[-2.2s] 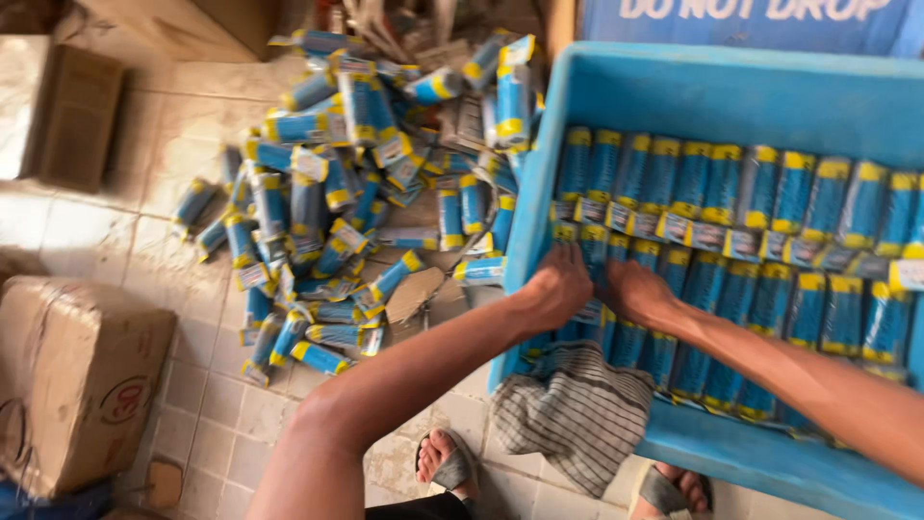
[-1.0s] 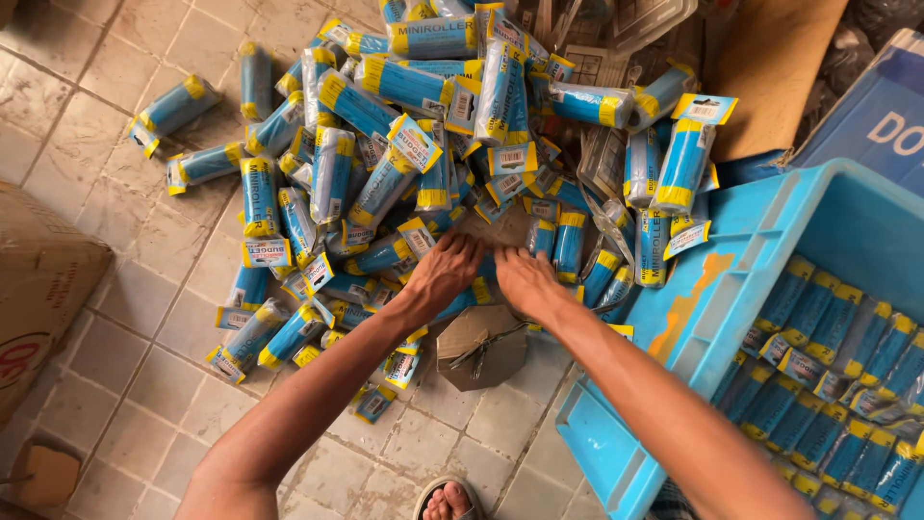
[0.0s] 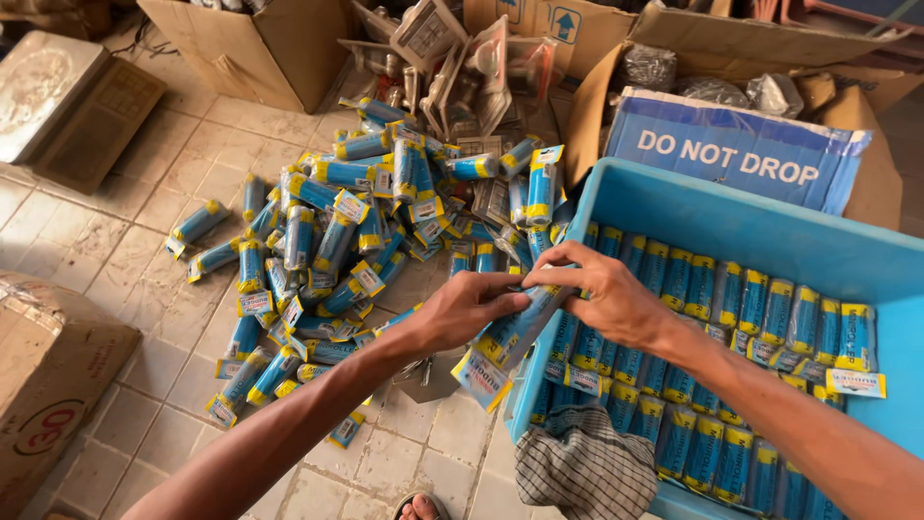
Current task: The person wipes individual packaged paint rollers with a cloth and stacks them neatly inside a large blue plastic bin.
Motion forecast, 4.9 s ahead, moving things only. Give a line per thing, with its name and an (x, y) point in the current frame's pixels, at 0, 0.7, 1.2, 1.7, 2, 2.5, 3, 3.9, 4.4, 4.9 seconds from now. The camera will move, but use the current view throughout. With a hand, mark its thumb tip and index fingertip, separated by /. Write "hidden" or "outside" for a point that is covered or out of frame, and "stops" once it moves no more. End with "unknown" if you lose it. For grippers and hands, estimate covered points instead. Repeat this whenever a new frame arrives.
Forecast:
checked cloth: (585, 465) (585, 465) (585, 465) (573, 444) (601, 316) (572, 305) (649, 323) (656, 313) (594, 336) (660, 405)
packaged blue paint roller: (517, 329) (579, 336) (528, 314) (533, 306) (546, 320) (576, 353) (573, 340) (568, 315) (567, 327) (591, 346)
left hand: (526, 298)/(528, 284) (532, 325)/(562, 290) (478, 294)/(496, 279) (486, 291)/(502, 270) (504, 323)/(517, 305) (525, 333)/(552, 311) (517, 336)/(544, 315) (507, 300)/(536, 283) (512, 296)/(539, 286) (531, 330)/(557, 314)
right hand: (551, 299)/(523, 277) (567, 357)/(553, 304) (567, 453)/(599, 410) (610, 468)/(585, 443) (562, 344)/(551, 293) (606, 332)/(591, 291) (566, 350)/(537, 318) (612, 355)/(587, 322) (591, 359)/(594, 308) (622, 342)/(610, 328)

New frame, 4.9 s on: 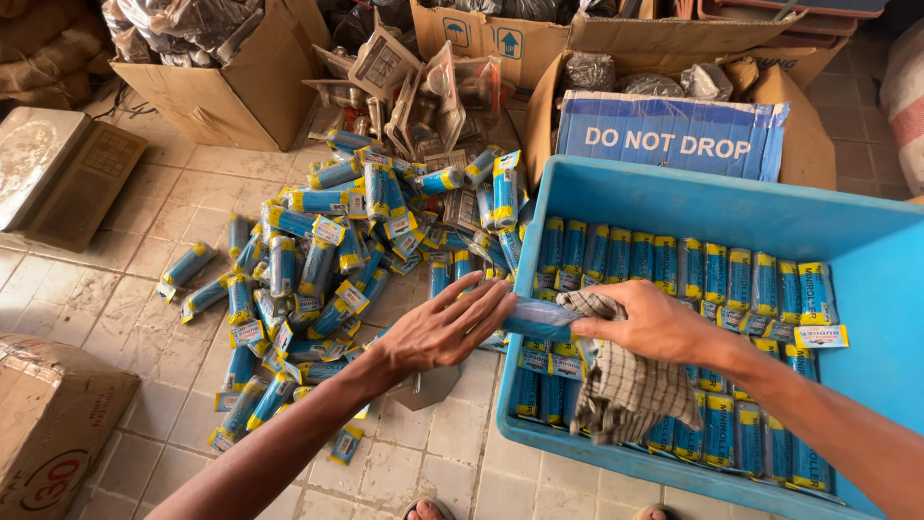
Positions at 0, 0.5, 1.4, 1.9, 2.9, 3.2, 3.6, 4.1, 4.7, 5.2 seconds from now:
checked cloth: (628, 376) (669, 314) (592, 282) (598, 322) (565, 442) stops
packaged blue paint roller: (541, 319) (532, 315) (517, 313) (509, 311) (512, 313) (546, 338) (605, 330) (587, 345) (584, 336) (591, 340)
left hand: (494, 317)/(516, 299) (478, 313)/(499, 290) (485, 322)/(504, 296) (484, 316)/(505, 299) (465, 318)/(479, 293) (521, 342)/(547, 320) (612, 306)/(623, 274) (552, 359)/(565, 344) (561, 366)/(559, 349) (531, 356)/(558, 332)
right hand: (588, 323)/(579, 312) (643, 262)/(657, 287) (558, 356)/(508, 324) (574, 354)/(525, 334) outside/(537, 480) (567, 369)/(554, 328) (608, 336)/(616, 305) (588, 349)/(593, 335) (586, 341)/(592, 341) (586, 323)/(596, 337)

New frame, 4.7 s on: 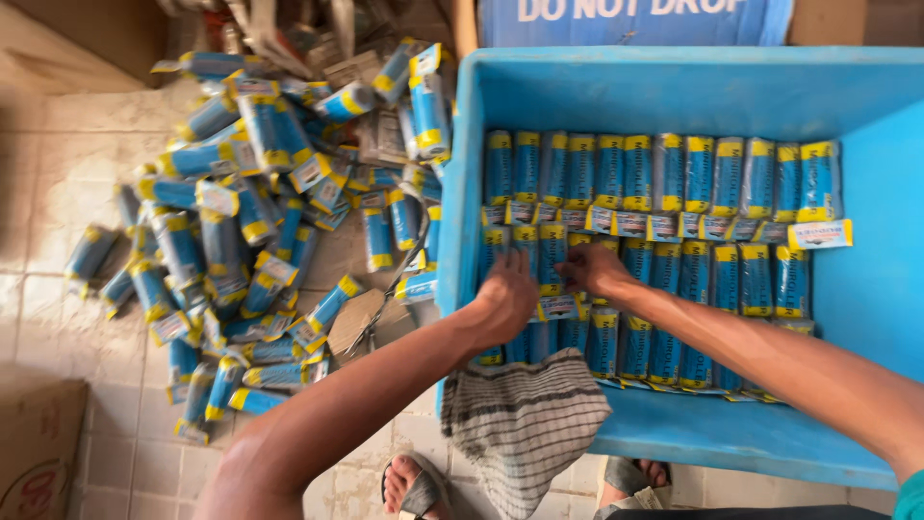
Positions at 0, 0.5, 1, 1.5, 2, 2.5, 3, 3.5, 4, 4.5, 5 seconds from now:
checked cloth: (523, 426) (523, 426) (523, 426) (523, 426) (523, 426) (523, 426) (523, 426) (523, 426) (473, 295) (433, 253) (375, 263)
packaged blue paint roller: (552, 261) (557, 284) stops
packaged blue paint roller: (377, 235) (377, 235) (377, 235) (402, 219) (361, 255) (394, 256) (437, 316) (382, 274) (425, 284) (366, 299) hidden
left hand: (529, 298)/(527, 278) (479, 319)/(504, 291) (379, 286)/(380, 275) (404, 266)/(411, 245) (373, 284)/(343, 227) (391, 289)/(350, 239) (383, 319)/(392, 290) (326, 284)/(326, 260) (388, 278)/(394, 258) (312, 315)/(334, 284) (250, 349)/(269, 316)
right hand: (555, 266)/(562, 262) (540, 270)/(553, 283) (395, 264)/(385, 252) (388, 244)/(412, 241) (351, 242)/(373, 239) (371, 226)/(380, 212) (384, 290)/(381, 289) (581, 430)/(476, 449) (512, 314)/(515, 279) (491, 256)/(445, 227) (355, 312)/(295, 302)

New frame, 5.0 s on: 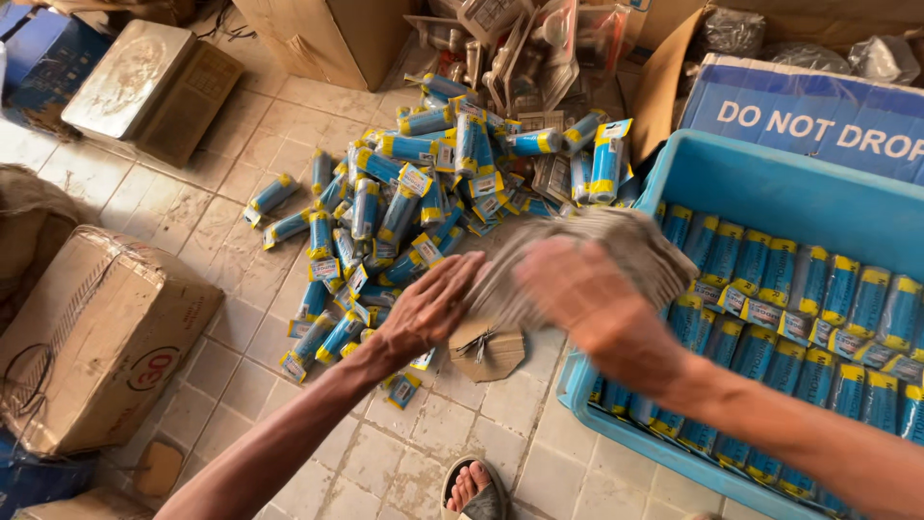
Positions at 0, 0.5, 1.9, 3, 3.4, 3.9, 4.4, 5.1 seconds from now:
checked cloth: (599, 260) (572, 273) (713, 382) (614, 256) (601, 253) (597, 229) (728, 240) (617, 273)
packaged blue paint roller: hidden hidden (587, 287) (528, 249) (530, 252) (518, 253) (529, 243) (538, 252)
left hand: (470, 296)/(485, 278) (474, 292)/(491, 276) (538, 289)/(560, 265) (475, 264)/(495, 248) (480, 265)/(501, 248) (480, 266)/(499, 250) (473, 264)/(489, 244) (486, 276)/(501, 248)
right hand: (551, 298)/(518, 272) (536, 311)/(494, 290) (604, 298)/(643, 325) (636, 249)/(617, 212) (625, 260)/(605, 224) (612, 259)/(578, 225) (768, 224)/(750, 184) (593, 322)/(597, 251)

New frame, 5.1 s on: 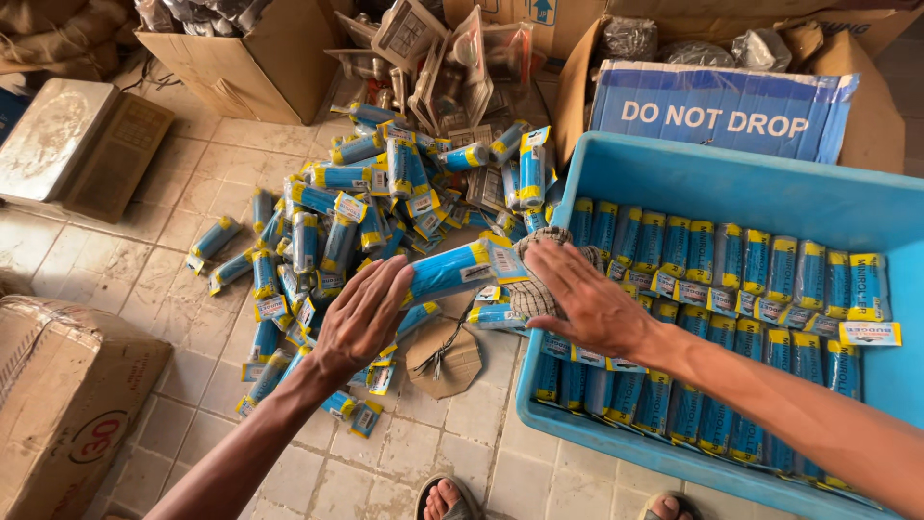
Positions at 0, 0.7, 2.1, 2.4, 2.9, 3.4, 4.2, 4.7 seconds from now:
packaged blue paint roller: (455, 270) (769, 305) (674, 302) (673, 303) (621, 330) stops
packaged blue paint roller: (416, 318) (416, 318) (416, 318) (416, 318) (416, 318) (410, 324) (403, 333) (393, 266)
left hand: (407, 299)/(416, 270) (704, 294)/(714, 253) (566, 326)/(587, 323) (561, 331)/(591, 325) (614, 373)/(620, 344) (428, 317)/(436, 299) (427, 331)/(434, 307) (388, 262)/(377, 235)
right hand: (526, 328)/(525, 258) (685, 330)/(692, 306) (635, 340)/(649, 331) (635, 334)/(646, 332) (638, 337)/(667, 339) (529, 323)/(537, 328) (464, 328)/(456, 315) (397, 297)/(409, 260)

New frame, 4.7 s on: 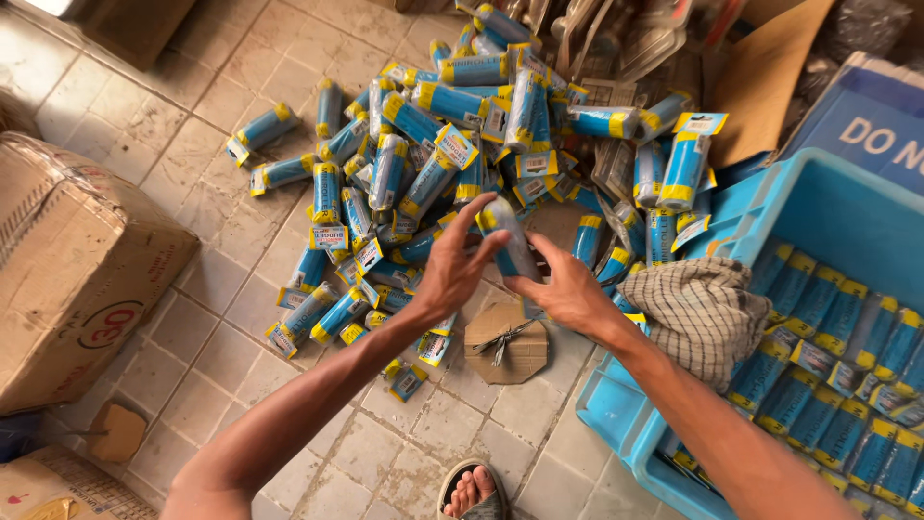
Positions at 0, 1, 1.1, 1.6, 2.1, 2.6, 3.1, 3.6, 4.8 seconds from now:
checked cloth: (700, 315) (693, 311) (687, 309) (906, 344) (865, 368) (668, 327) (705, 320) (670, 264) (716, 400)
packaged blue paint roller: (510, 246) (597, 265) (597, 266) (698, 304) (732, 337) (668, 317) (605, 297) (627, 308) (623, 315)
left hand: (505, 239)/(492, 197) (543, 266)/(564, 234) (545, 268)/(567, 233) (618, 288)/(671, 268) (675, 330)/(702, 312) (589, 344)/(606, 311) (571, 325)/(586, 299) (579, 325)/(608, 304) (567, 334)/(592, 293)
right hand: (500, 281)/(516, 235) (691, 310)/(731, 254) (687, 318)/(723, 276) (892, 393)/outside (843, 385)/(839, 339) (650, 390)/(626, 365) (629, 344)/(611, 321) (721, 302)/(687, 279) (684, 352)/(689, 284)

